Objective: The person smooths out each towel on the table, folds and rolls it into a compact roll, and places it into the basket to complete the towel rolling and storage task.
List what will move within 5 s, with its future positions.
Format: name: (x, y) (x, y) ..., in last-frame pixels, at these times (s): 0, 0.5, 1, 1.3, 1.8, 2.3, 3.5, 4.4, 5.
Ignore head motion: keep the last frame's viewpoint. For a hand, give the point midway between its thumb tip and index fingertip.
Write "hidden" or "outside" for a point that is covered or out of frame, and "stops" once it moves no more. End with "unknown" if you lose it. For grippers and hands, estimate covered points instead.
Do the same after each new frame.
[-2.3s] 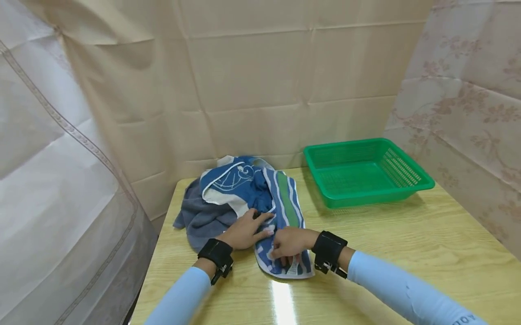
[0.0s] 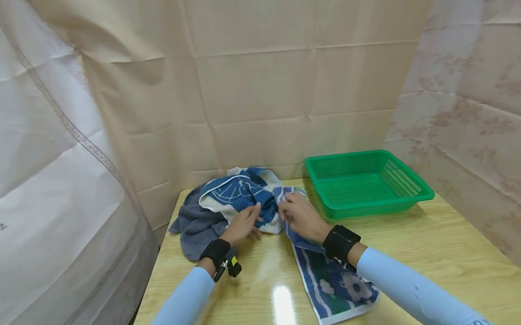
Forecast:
blue, green and white striped towel: (326, 266) (283, 241) (275, 271) (279, 270) (276, 270) (278, 278) (283, 272) (277, 277) (278, 274)
left hand: (263, 207) (252, 225) unknown
right hand: (288, 220) (262, 255) (286, 256) (289, 252) (306, 247) (315, 266) unknown

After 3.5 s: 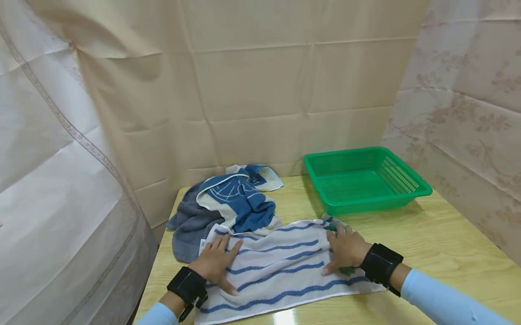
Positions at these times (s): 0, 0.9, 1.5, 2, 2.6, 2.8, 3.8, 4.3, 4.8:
blue, green and white striped towel: (283, 269) (277, 274) (279, 271) (281, 270) (282, 269) (273, 266) (296, 270) (288, 271) (289, 271)
left hand: (241, 266) (227, 242) (207, 237) (202, 237) (200, 233) (191, 226) (298, 221) (276, 238) (273, 229)

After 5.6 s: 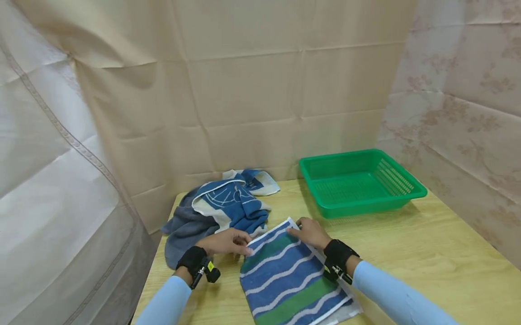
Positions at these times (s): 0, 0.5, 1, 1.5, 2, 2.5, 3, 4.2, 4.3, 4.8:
left hand: (252, 251) (249, 248) (247, 243) (247, 240) (248, 238) (249, 239) (249, 238) (291, 236) (290, 236) (282, 234)
right hand: (294, 231) (307, 223) (311, 226) (342, 279) (305, 299) unknown

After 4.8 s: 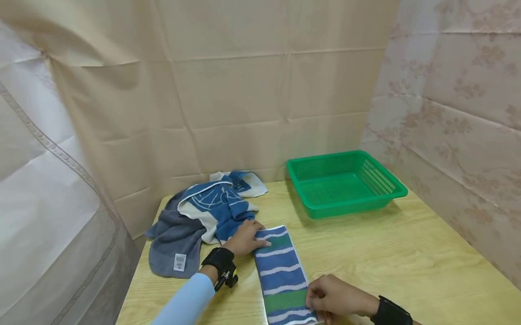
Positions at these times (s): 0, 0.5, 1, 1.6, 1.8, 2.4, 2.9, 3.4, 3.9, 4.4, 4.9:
left hand: (269, 235) (260, 235) (258, 238) (257, 238) (256, 239) (255, 244) (258, 244) (259, 247) (252, 246) (255, 247) (257, 245)
right hand: (308, 302) (280, 226) (280, 238) (281, 235) (282, 236) (286, 242) (284, 244) (284, 247) (285, 241) (282, 244) (281, 243)

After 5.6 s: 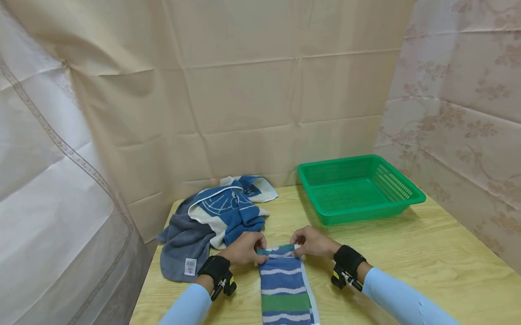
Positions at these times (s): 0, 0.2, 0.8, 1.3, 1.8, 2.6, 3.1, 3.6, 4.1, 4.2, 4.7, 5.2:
blue, green and white striped towel: (284, 283) (281, 279) (283, 278) (283, 278) (282, 282) (283, 282) (277, 271) stops

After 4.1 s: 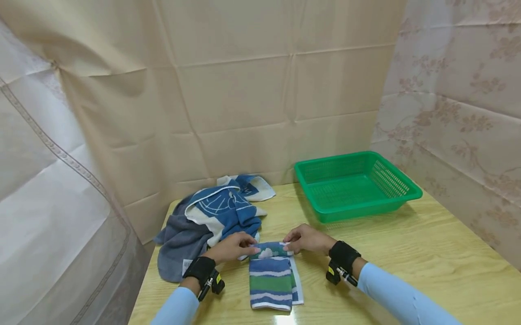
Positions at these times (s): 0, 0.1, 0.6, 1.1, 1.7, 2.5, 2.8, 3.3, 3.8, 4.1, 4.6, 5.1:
blue, green and white striped towel: (272, 274) (272, 273) (272, 275) (272, 273) (269, 265) (269, 264) (269, 265) (269, 264) (267, 257) (267, 259) stops

